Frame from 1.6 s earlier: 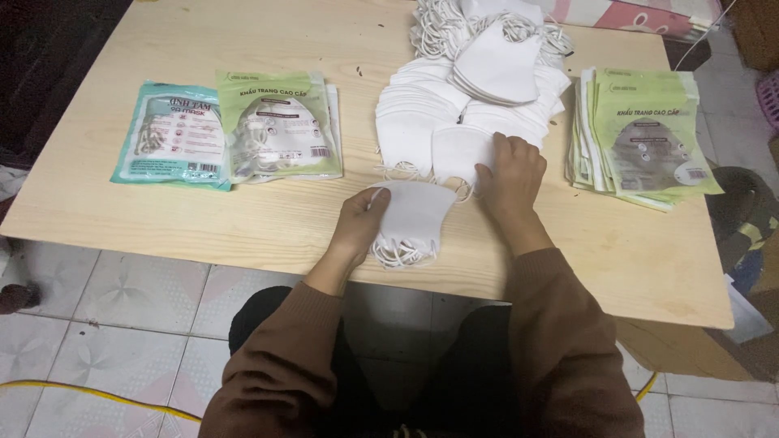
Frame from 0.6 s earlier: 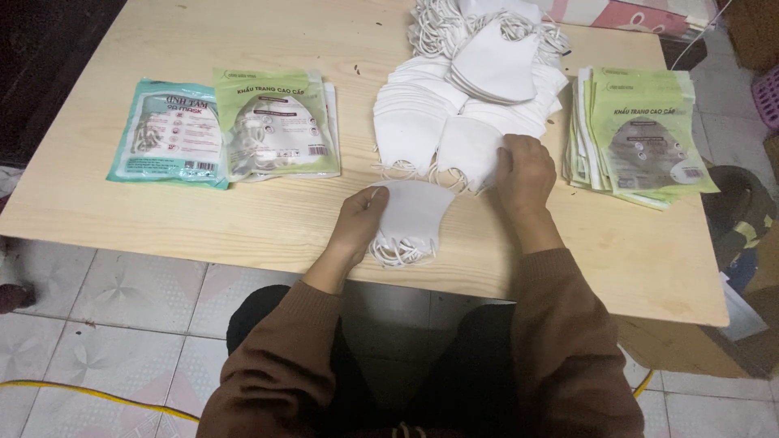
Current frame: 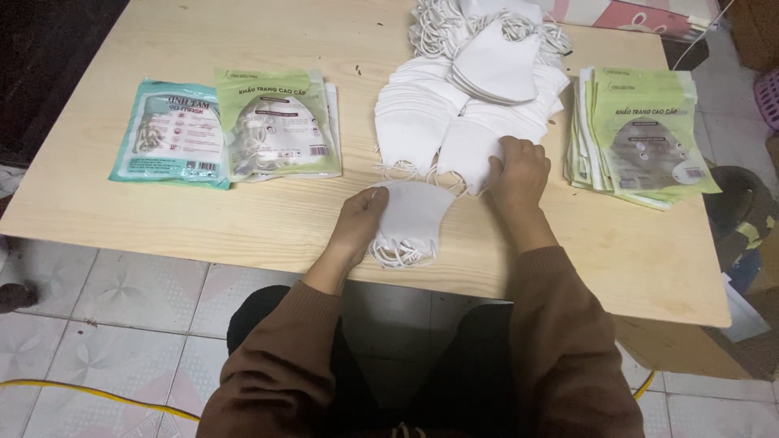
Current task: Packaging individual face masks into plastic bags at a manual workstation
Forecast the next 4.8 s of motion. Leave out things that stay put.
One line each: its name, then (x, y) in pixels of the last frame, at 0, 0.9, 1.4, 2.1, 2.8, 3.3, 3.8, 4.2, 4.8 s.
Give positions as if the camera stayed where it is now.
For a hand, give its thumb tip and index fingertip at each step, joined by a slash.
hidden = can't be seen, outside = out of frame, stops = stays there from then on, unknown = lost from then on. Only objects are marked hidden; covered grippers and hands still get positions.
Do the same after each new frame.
white face mask: (470, 151) (418, 210) hidden hidden hidden hidden hidden hidden hidden
white face mask: hidden (472, 148) (472, 148) (471, 148) (419, 212) hidden hidden hidden hidden
left hand: (385, 189)/(394, 190) (368, 174)/(389, 192) (393, 202)/(395, 177) (390, 203)/(401, 192) (399, 193)/(402, 189) (399, 189)/(402, 185) (398, 182)/(402, 179) (396, 184)/(399, 181) (400, 190)/(402, 185)
right hand: (497, 160)/(504, 144) (448, 194)/(445, 190) (482, 160)/(490, 145) (495, 150)/(498, 146) (484, 160)/(488, 152) (510, 156)/(529, 129) (523, 151)/(528, 145) (518, 156)/(531, 136) (507, 156)/(516, 150)

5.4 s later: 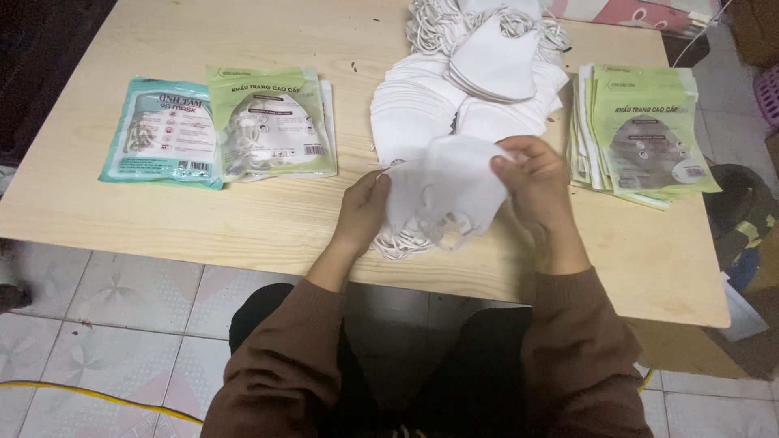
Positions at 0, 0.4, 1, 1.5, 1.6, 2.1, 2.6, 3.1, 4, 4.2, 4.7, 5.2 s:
stack of white face masks: (404, 217) (413, 222) (411, 221) (417, 219) (419, 216) (419, 211) (415, 215) (415, 215) (412, 217) (411, 217) (409, 218) (413, 212)
white face mask: (463, 185) (429, 199) (430, 189) (427, 200) (425, 202) (424, 203) hidden hidden hidden hidden hidden hidden
white face mask: hidden hidden hidden hidden hidden (488, 142) (491, 143) (495, 145) (429, 200) (425, 201) (436, 188) (417, 203)
left hand: (382, 175)/(396, 171) (383, 182)/(399, 179) (388, 181)/(400, 173) (387, 180)/(401, 171) (393, 182)/(404, 171) (389, 182)/(397, 171) (390, 189)/(398, 177) (390, 189)/(398, 179) (381, 181)/(392, 172) (378, 181)/(387, 172) (379, 181)/(390, 173) (391, 185)/(395, 177)
right hand: (494, 159)/(499, 145) (455, 176)/(454, 164) (468, 161)/(473, 154) (452, 176)/(452, 168) (446, 180)/(445, 172) (505, 159)/(524, 132) (503, 166)/(529, 129) (506, 158)/(531, 130) (457, 189)/(461, 169) (455, 191)/(461, 172) (484, 169)/(482, 162) (450, 184)/(448, 179)

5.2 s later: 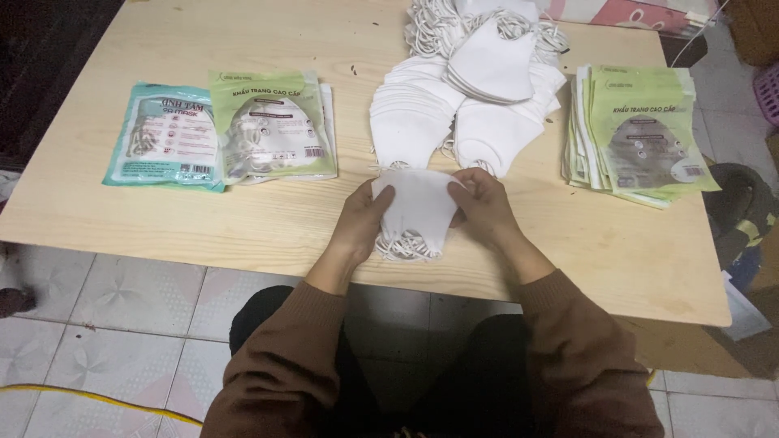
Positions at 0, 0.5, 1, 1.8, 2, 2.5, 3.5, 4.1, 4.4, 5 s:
stack of white face masks: (414, 214) (416, 218) (415, 218) (407, 225) (403, 219) (436, 198) (470, 169) hidden hidden hidden
white face mask: (493, 134) (493, 134) (492, 139) (404, 194) (340, 156) (362, 168) (410, 211) hidden hidden hidden
white face mask: hidden hidden hidden hidden hidden hidden (470, 160) (423, 212) stops
left hand: (391, 187)/(395, 179) (388, 196)/(388, 177) (389, 202)/(399, 190) (366, 178)/(360, 161) (308, 165)/(312, 159) (325, 166)/(333, 165) (380, 192)/(392, 191) (386, 187)/(400, 184) stops
right hand: (450, 186)/(448, 180) (505, 149)/(534, 118) (529, 133)/(536, 130) (446, 171)/(446, 166) (407, 210)/(426, 173) (450, 193)/(460, 161) (489, 153)/(496, 148) (435, 199)/(438, 188) (427, 204)/(428, 193) (486, 170)/(502, 138)

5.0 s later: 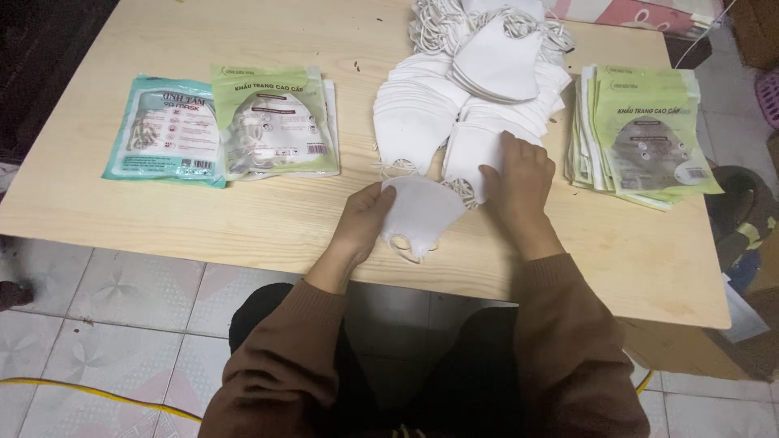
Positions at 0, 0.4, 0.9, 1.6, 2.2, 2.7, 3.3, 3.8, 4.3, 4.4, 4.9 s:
white face mask: (472, 158) (472, 162) (421, 208) (420, 209) hidden hidden hidden hidden hidden hidden hidden
white face mask: hidden hidden hidden (474, 157) (474, 154) (421, 211) (417, 209) hidden hidden hidden hidden
white face mask: hidden hidden hidden hidden hidden hidden (473, 158) (472, 159) (422, 208) stops
right hand: (489, 169)/(505, 137) (501, 149)/(503, 144) (439, 191)/(440, 182) (490, 166)/(505, 140) (506, 147)/(510, 144) (433, 193)/(433, 184) (493, 168)/(508, 144) (500, 147)/(504, 145) (436, 192)/(438, 183) (433, 193)/(434, 184) (494, 158)/(505, 141)

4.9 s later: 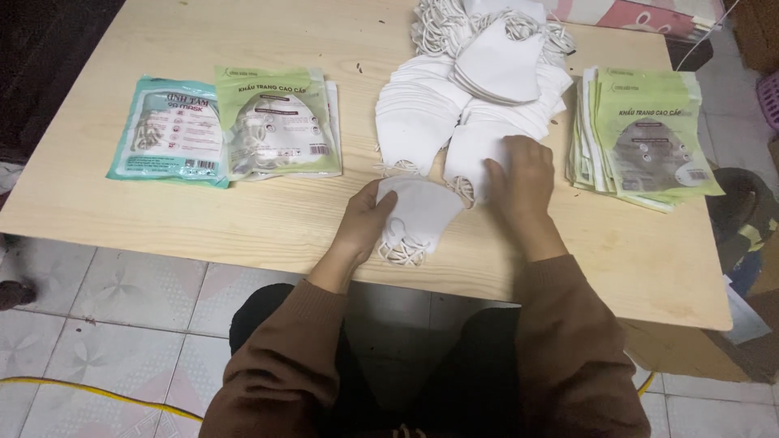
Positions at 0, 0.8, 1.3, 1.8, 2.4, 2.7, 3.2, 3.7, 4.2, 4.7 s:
white face mask: (475, 158) (464, 167) (417, 208) hidden hidden hidden hidden hidden hidden hidden
white face mask: hidden hidden hidden (486, 153) (475, 161) (428, 205) (425, 211) hidden hidden hidden
white face mask: hidden hidden hidden hidden hidden hidden (484, 156) (482, 159) (428, 204) (426, 207)
left hand: (396, 196)/(399, 181) (389, 191)/(393, 178) (397, 193)/(396, 178) (398, 203)/(412, 193) (391, 195)/(405, 181) (395, 180)/(402, 179) (399, 188)/(405, 182) (392, 188)/(394, 182) (384, 183)/(397, 179) (391, 186)/(401, 178)
right hand: (495, 160)/(507, 143) (472, 169)/(480, 157) (426, 204)/(430, 196) (500, 166)/(528, 128) (505, 148)/(512, 144) (448, 190)/(449, 183) (503, 161)/(522, 135) (513, 150)/(514, 147) (450, 183)/(453, 177) (481, 164)/(485, 152)

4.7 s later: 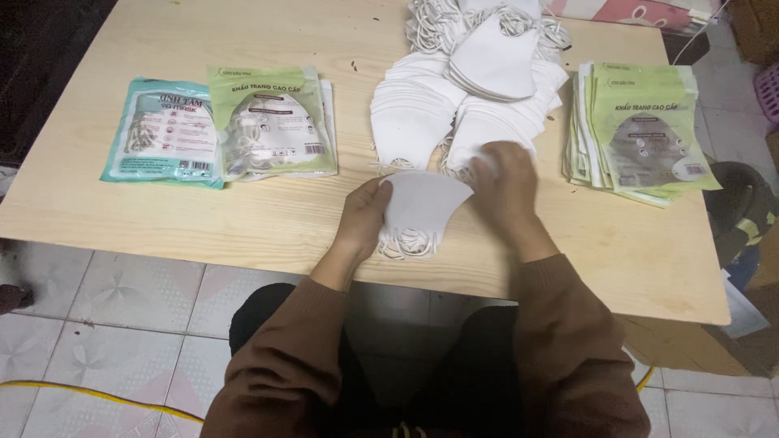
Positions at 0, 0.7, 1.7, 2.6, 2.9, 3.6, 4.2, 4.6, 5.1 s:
white face mask: (477, 146) (483, 151) (419, 206) hidden hidden hidden hidden hidden hidden
white face mask: hidden hidden (485, 143) (479, 150) (478, 150) (423, 205) (422, 207) hidden hidden
white face mask: hidden hidden hidden hidden hidden hidden (483, 152) (484, 150) (428, 199)
right hand: (478, 161)/(483, 148) (509, 151)/(516, 143) (442, 183)/(442, 177) (499, 162)/(511, 144) (512, 147)/(512, 146) (443, 189)/(444, 183) (507, 163)/(522, 139) (507, 150)/(513, 143) (443, 188)/(446, 182)

